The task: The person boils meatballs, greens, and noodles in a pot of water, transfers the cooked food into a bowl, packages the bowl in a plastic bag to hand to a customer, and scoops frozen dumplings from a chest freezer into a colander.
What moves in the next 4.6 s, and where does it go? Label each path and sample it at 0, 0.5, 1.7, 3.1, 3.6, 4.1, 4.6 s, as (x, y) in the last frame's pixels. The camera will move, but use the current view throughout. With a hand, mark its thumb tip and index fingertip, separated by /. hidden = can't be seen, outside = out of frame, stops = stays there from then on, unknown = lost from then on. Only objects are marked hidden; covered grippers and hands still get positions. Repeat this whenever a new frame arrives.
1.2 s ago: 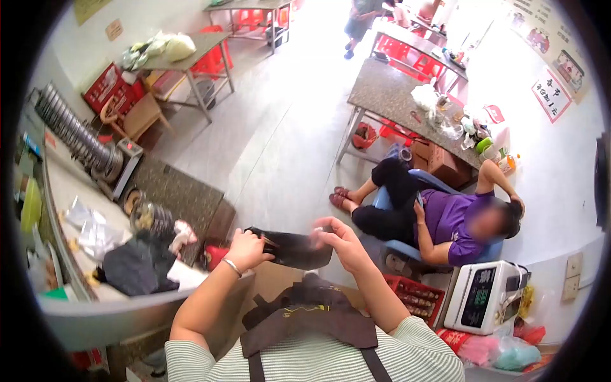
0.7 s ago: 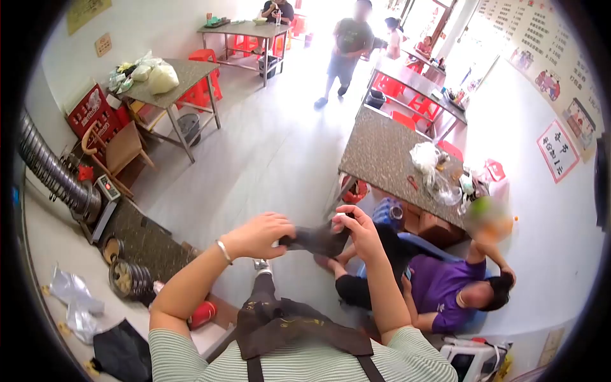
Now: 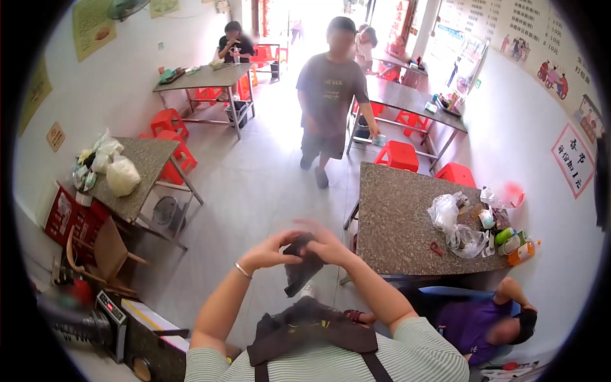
black plastic bag: (301, 265) (318, 167) (347, 172) hidden hidden hidden hidden
left hand: (300, 253)/(302, 238) (313, 160)/(316, 165) (345, 178)/(344, 171) unknown
right hand: (311, 246)/(298, 221) (327, 164)/(322, 156) (323, 357)/(328, 358) unknown

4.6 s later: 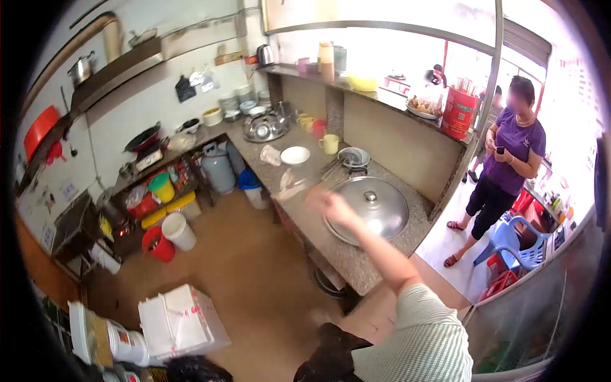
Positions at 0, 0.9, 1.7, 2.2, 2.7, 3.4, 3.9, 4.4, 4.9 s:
yellow plastic colander: (362, 81) (362, 79) (366, 57) (329, 209) (359, 234) (375, 346) outside hidden hidden
left hand: outside/(213, 381) (266, 190)/(266, 191) (275, 182)/(277, 183) (311, 176)/(320, 186) (345, 197)/(357, 200) (380, 323)/(391, 328) outside unknown
right hand: (314, 206)/(312, 198) (354, 68)/(354, 63) (348, 62)/(349, 61) (316, 206)/(321, 202) (339, 254)/(351, 255) (323, 372)/(330, 376) outside unknown

